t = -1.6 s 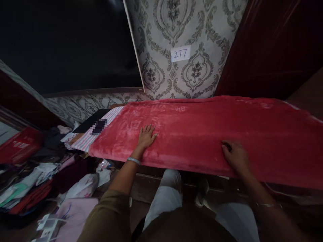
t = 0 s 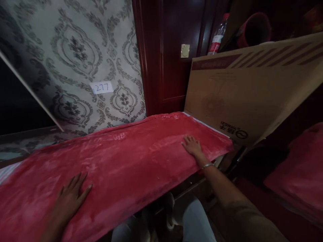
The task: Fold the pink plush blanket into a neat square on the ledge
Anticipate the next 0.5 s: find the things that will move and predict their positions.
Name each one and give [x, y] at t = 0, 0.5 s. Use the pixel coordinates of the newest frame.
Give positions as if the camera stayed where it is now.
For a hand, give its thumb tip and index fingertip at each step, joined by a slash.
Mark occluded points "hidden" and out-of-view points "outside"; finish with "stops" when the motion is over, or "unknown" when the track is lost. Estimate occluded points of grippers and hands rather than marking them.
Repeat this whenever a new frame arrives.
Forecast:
right hand: [182, 143]/[183, 137] [212, 151]/[215, 148]

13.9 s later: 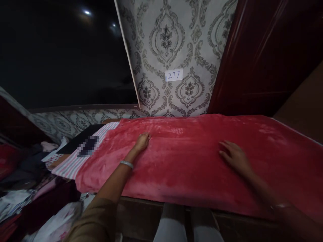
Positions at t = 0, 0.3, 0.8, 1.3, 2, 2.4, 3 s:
pink plush blanket: [199, 158] [199, 159] [194, 159] [201, 161] [206, 164] [198, 161] [194, 161]
left hand: [148, 138]/[150, 140] [145, 136]/[147, 139] [144, 138]/[145, 141] [147, 157]/[148, 159] [126, 146]/[128, 145] [126, 144]/[127, 143] [126, 143]/[127, 141]
right hand: [221, 150]/[218, 143] [195, 147]/[192, 138] [199, 140]/[196, 143] [213, 161]/[207, 162] [222, 145]/[215, 141] [231, 154]/[226, 145] [219, 151]/[214, 146]

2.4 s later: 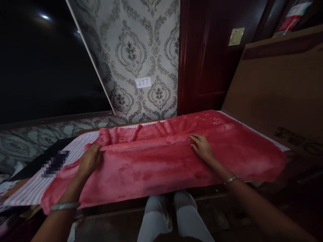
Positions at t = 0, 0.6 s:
right hand: [192, 143]/[188, 137] [185, 143]/[181, 140]

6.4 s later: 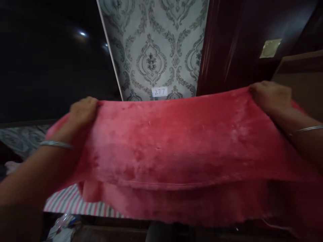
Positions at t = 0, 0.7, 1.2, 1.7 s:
pink plush blanket: [184, 155] [181, 161] [185, 163] [184, 167]
left hand: [105, 106]/[103, 107] [98, 162]/[98, 166] [93, 156]/[92, 156] [88, 174]/[83, 179]
right hand: [249, 86]/[250, 88] [203, 169]/[198, 163] [201, 161]/[195, 160] [202, 179]/[197, 175]

